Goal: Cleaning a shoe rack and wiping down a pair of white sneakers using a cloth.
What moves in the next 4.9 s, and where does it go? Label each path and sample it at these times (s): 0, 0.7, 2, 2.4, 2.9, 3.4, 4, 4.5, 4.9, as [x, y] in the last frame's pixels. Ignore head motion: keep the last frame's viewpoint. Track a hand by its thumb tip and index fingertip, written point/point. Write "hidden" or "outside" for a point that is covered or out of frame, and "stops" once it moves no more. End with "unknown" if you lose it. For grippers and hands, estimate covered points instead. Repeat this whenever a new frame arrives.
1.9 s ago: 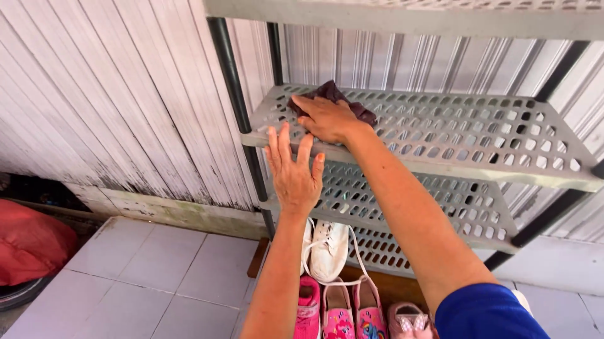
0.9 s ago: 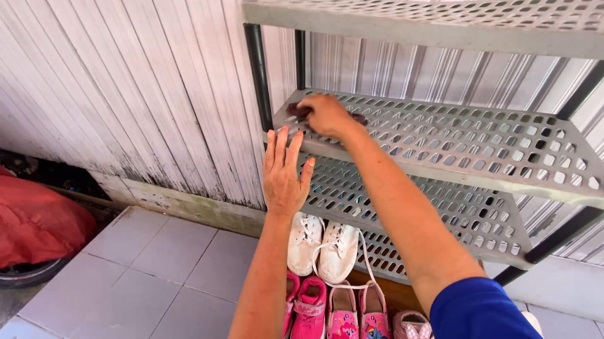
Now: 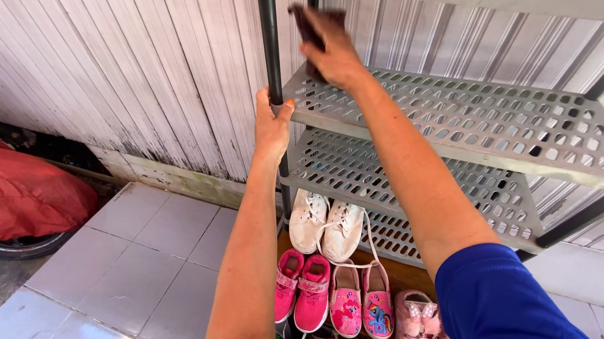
dark maroon cloth: [316, 33] [278, 49] [522, 146] outside outside outside outside [519, 220] [435, 197]
left hand: [291, 103]/[281, 92] [286, 101]/[275, 83] [410, 152]/[386, 123] [436, 152]/[396, 127] [494, 184]/[503, 154] [502, 185]/[499, 154] [489, 175]/[505, 150] [393, 217]/[394, 187] [384, 222]/[384, 199]
right hand: [302, 49]/[304, 3] [282, 64]/[257, 58] [520, 185]/[510, 157] outside outside outside [572, 198]/[581, 172] [486, 231]/[486, 215] [427, 218]/[413, 198]

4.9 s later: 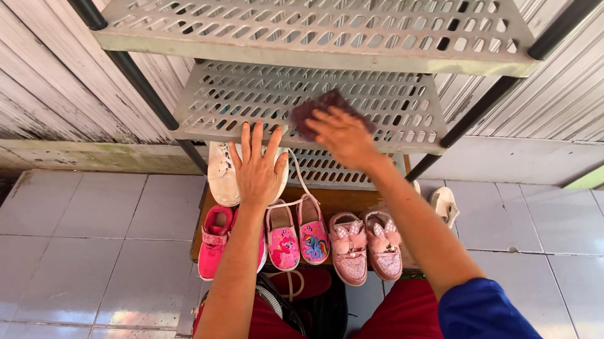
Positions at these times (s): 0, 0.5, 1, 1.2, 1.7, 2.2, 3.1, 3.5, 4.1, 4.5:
dark maroon cloth: [328, 112] [380, 90] [395, 85] [359, 83] [243, 85] [377, 100] [223, 117] [219, 114] [135, 60] [170, 96]
left hand: [286, 152]/[280, 128] [274, 149]/[269, 130] [231, 137]/[219, 119] [232, 138]/[220, 120] [235, 140]/[221, 122] [234, 141]/[218, 121] [237, 135]/[234, 112] [250, 133]/[240, 118] [160, 71]/[130, 58] [184, 108]/[171, 92]
right hand: [321, 136]/[310, 119] [354, 101]/[355, 82] [361, 89]/[374, 74] [312, 86]/[326, 68] [232, 106]/[214, 90] [359, 123]/[355, 104] [293, 103]/[293, 83] [302, 116]/[309, 94] stops

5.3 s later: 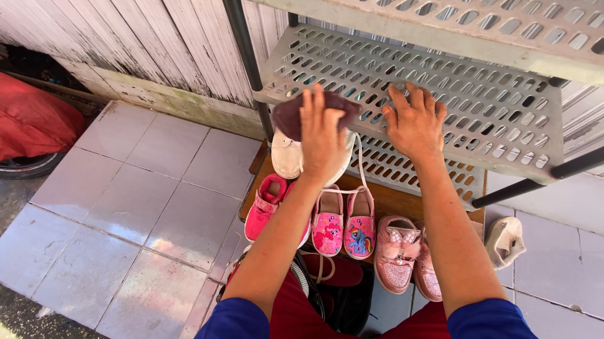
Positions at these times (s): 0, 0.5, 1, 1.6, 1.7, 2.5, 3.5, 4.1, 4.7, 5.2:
dark maroon cloth: [311, 113] [352, 124] [391, 123] [430, 130] [452, 127] [495, 113] [378, 163] [401, 167] [431, 173] [412, 193]
left hand: [344, 124]/[341, 115] [343, 126]/[364, 79] [330, 123]/[341, 101] [356, 128]/[358, 106] [362, 126]/[360, 106] [386, 123]/[383, 97] [343, 182]/[346, 162] [342, 185]/[344, 169] stops
right hand: [386, 109]/[392, 89] [373, 116]/[368, 105] [416, 142]/[414, 126] [412, 134]/[408, 116] [432, 124]/[430, 107] [474, 95]/[483, 80] [365, 175]/[364, 158] [380, 170]/[387, 154] [403, 164]/[426, 152] [428, 209]/[415, 203]

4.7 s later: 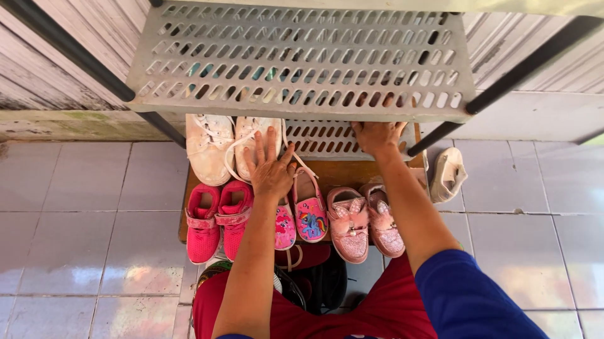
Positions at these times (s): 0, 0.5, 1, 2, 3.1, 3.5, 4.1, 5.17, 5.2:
dark maroon cloth: [377, 124] [365, 150] [450, 138] [536, 113] [493, 97] [394, 103] [407, 110] [385, 116] [392, 116]
left hand: [294, 165]/[291, 146] [298, 166]/[292, 146] [385, 163]/[389, 141] [420, 129]/[441, 113] [351, 131]/[382, 97] [277, 128]/[280, 85] [231, 134]/[229, 89] [227, 144]/[226, 98] [227, 144]/[225, 97]
right hand: [349, 123]/[368, 103] [384, 160]/[371, 159] [428, 138]/[449, 132] [509, 109]/[515, 108] [475, 89]/[504, 90] [381, 122]/[406, 79] [411, 109]/[407, 86] [382, 109]/[374, 96] [394, 109]/[384, 96]

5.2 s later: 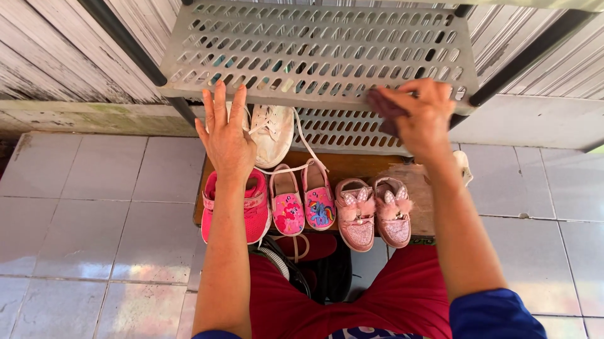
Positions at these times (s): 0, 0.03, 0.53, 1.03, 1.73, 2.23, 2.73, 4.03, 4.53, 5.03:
dark maroon cloth: [389, 110] [396, 110] [327, 140] [334, 176] [352, 164] [359, 180] [395, 168] [341, 172] [287, 190] [276, 190]
left hand: [240, 132]/[243, 88] [240, 132]/[243, 87] [324, 160]/[309, 127] [317, 165]/[317, 165] [356, 196]/[345, 161] [353, 182]/[355, 167] [355, 195]/[363, 184] [320, 188]/[323, 178] [274, 204]/[256, 189] [275, 205]/[258, 188]
right hand: [386, 103]/[379, 91] [397, 104]/[389, 91] [333, 145]/[328, 131] [351, 155]/[343, 143] [393, 149]/[357, 149] [361, 181]/[369, 159] [403, 165]/[407, 155] [347, 175]/[350, 166] [287, 188]/[291, 183] [285, 194]/[284, 186]

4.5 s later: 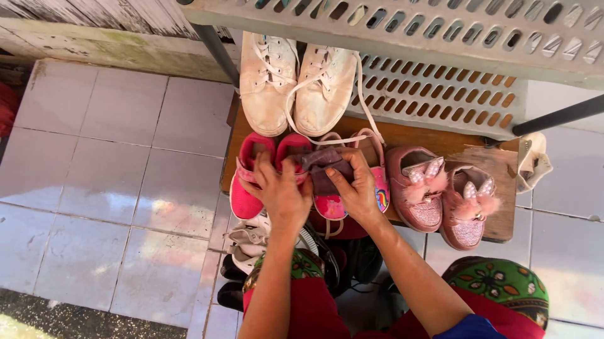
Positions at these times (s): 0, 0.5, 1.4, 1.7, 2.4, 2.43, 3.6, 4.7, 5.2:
dark maroon cloth: [326, 168] [314, 167] [326, 166] [320, 224] [311, 227] [312, 228] [470, 122] [470, 98] [486, 101]
white lace-up sneaker with heel tab: [253, 233] [253, 233] [253, 233] [274, 233] [237, 239] [232, 240] [399, 171] [426, 131] [435, 139]
left hand: [308, 180]/[291, 163] [309, 181]/[294, 162] [260, 196]/[257, 183] [245, 231]/[242, 230] [239, 234]/[239, 233] [234, 239]/[234, 238] [380, 193]/[396, 117] [392, 110]/[393, 94] [396, 118]/[393, 107]
right hand: [328, 167]/[333, 161] [323, 172]/[324, 164] [326, 173]/[336, 155] [325, 225]/[335, 218] [318, 228]/[323, 222] [319, 231]/[323, 224] [464, 180]/[447, 113] [428, 140]/[426, 100] [446, 111]/[445, 97]

